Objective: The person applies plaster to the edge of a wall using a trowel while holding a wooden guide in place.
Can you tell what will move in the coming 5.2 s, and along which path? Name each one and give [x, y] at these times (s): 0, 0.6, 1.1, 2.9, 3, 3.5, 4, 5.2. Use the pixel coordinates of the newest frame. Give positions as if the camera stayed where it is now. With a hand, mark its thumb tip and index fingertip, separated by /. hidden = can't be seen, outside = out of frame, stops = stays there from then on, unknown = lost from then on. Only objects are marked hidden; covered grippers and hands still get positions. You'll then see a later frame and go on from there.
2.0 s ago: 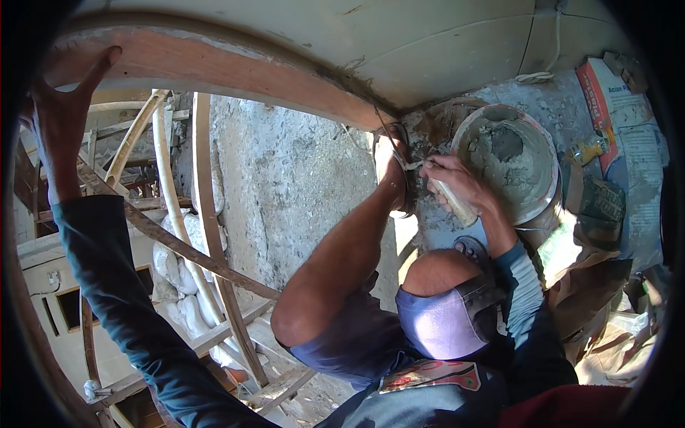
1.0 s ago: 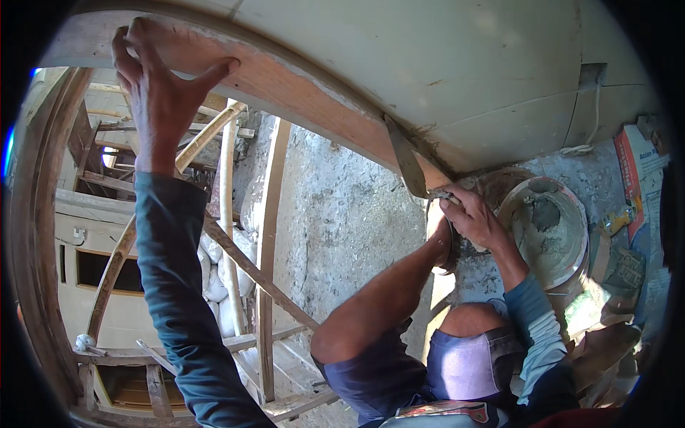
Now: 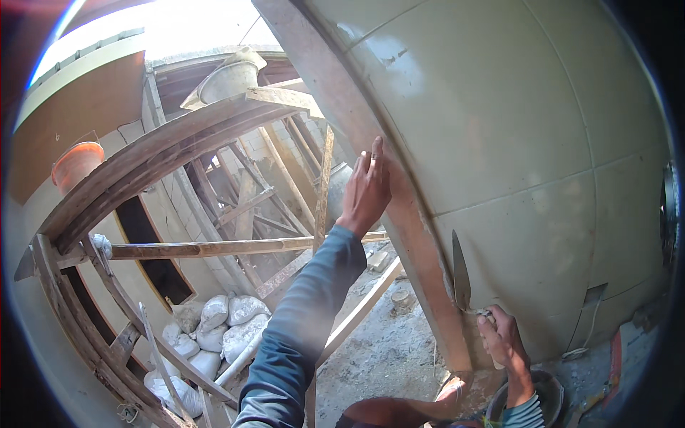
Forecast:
pointed trowel with wooden handle: [467, 307] [471, 284] [483, 270] [486, 276] [481, 276] [451, 228] [472, 367] [521, 420]
left hand: [389, 170]/[380, 139] [350, 66]/[337, 64] [331, 47]/[325, 43] [324, 36]/[314, 31] [322, 36]/[308, 32] [385, 128]/[379, 101] [477, 411]/[492, 392] [472, 423]/[492, 405]
right hand: [481, 318]/[481, 315] [487, 295]/[491, 295] [501, 284]/[503, 283] [502, 290]/[506, 287] [498, 281]/[499, 288] [471, 226]/[472, 244] [489, 364]/[485, 373] [528, 421]/outside

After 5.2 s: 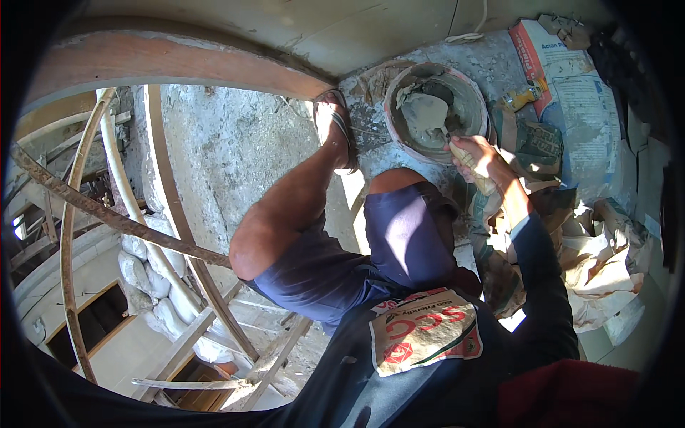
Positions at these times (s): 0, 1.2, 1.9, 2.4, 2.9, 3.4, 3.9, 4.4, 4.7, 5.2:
pointed trowel with wooden handle: [443, 133] [298, 95] [297, 72] [295, 100] [290, 72] [302, 108] [301, 106] [304, 64] [302, 67] [353, 110]
left hand: [388, 169]/[396, 135] [365, 143]/[374, 107] [367, 140]/[379, 102] [361, 139]/[374, 99] [357, 135]/[370, 94] [343, 142]/[366, 92] unknown
right hand: [454, 134]/[447, 146] [326, 99]/[324, 67] [323, 87]/[326, 63] [321, 107]/[318, 82] [317, 77]/[315, 57] [328, 111]/[327, 99] [324, 105]/[325, 100] [331, 67]/[329, 48] [333, 65]/[332, 46] [371, 106]/[370, 116]

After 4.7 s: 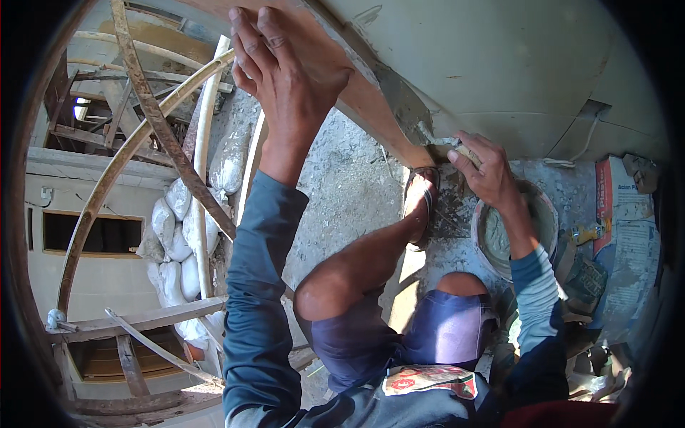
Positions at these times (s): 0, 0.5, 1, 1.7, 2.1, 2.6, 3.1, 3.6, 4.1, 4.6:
pointed trowel with wooden handle: [426, 137] [449, 195] [447, 176] [416, 176] [424, 140] [443, 211] [449, 187] [519, 212] [539, 237] [527, 238]
left hand: [347, 68]/[273, 2] [342, 70]/[303, 20] [365, 87]/[320, 23] [383, 103]/[344, 50] [381, 102]/[343, 49] [382, 103]/[341, 49] [387, 103]/[360, 57] [346, 88]/[343, 54] [388, 98]/[358, 55] [390, 98]/[359, 55]
right hand: [454, 149]/[457, 130] [466, 199]/[461, 206] [463, 173]/[461, 191] [436, 190]/[442, 172] [447, 158]/[452, 138] [458, 216]/[455, 221] [456, 180]/[459, 195] [531, 211]/[531, 225] [547, 232]/[546, 251] [538, 238]/[525, 254]

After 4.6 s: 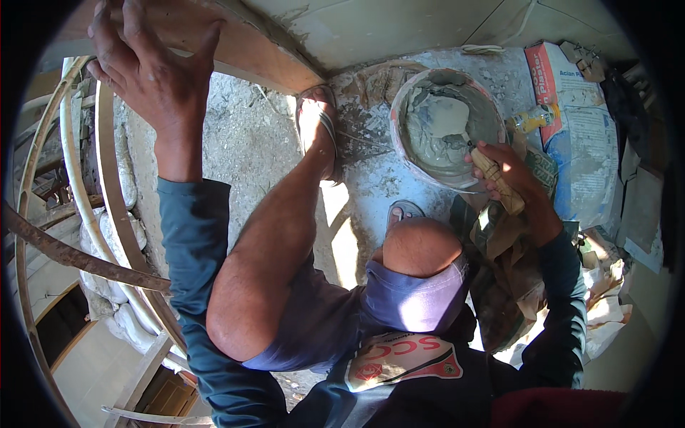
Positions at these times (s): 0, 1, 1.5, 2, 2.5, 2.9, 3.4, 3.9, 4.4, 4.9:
pointed trowel with wooden handle: [467, 139] [252, 85] [301, 65] [315, 64] [301, 82] [267, 61] [304, 40] [276, 27] outside [326, 41]
left hand: [229, 14]/outside [216, 20]/outside [223, 30]/outside [223, 29]/outside [227, 29]/outside [212, 25]/outside [225, 28]/outside stops
right hand: [481, 137]/[469, 157] [285, 113]/[293, 72] [345, 87]/[346, 54] [360, 77]/[352, 44] [347, 88]/[324, 62] [317, 71]/[313, 28] [346, 41]/[342, 22] [320, 37]/[311, 15] outside [357, 38]/[341, 25]

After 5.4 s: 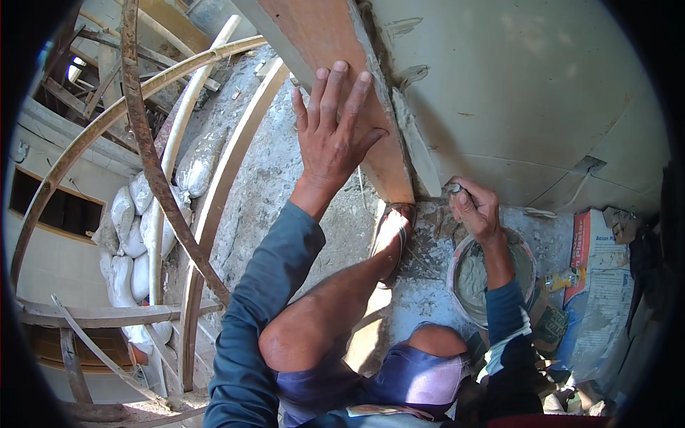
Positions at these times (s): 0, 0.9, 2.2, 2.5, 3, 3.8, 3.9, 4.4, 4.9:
pointed trowel with wooden handle: [439, 188] [430, 208] [418, 182] [416, 124] [421, 164] [426, 109] [415, 109] [420, 194] [417, 196]
left hand: [383, 132]/[368, 75] [383, 130]/[368, 72] [358, 92]/[329, 3] [365, 95]/[332, 3] [369, 97]/[331, 0] unknown
right hand: [459, 187]/[449, 176] [451, 209]/[446, 200] [442, 185]/[445, 168] [447, 136]/[446, 125] [444, 168]/[441, 156] [456, 128]/[459, 109] [449, 124]/[453, 105] [446, 197]/[447, 181] [443, 205]/[444, 188]

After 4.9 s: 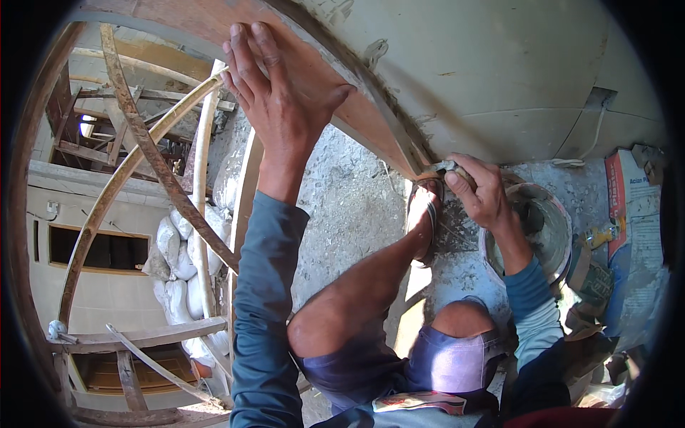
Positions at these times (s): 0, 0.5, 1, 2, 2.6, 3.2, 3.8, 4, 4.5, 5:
pointed trowel with wooden handle: [424, 168] [443, 171] [431, 194] [434, 122] [438, 208] [436, 218] [439, 214] [439, 232] [536, 260] [526, 273]
left hand: [344, 84]/[269, 19] [377, 113]/[335, 58] [382, 113]/[340, 59] [412, 141]/[382, 106] [416, 142]/[376, 104] [420, 154]/[387, 127] [425, 155]/[387, 125] stops
right hand: [450, 171]/[451, 154] [467, 174]/[468, 160] [451, 200]/[454, 186] [470, 154]/[477, 120] [454, 221]/[460, 207] [441, 227]/[440, 234] [445, 225]/[446, 238] [451, 241]/[455, 254] [546, 269]/[546, 287] [539, 279]/[527, 296]

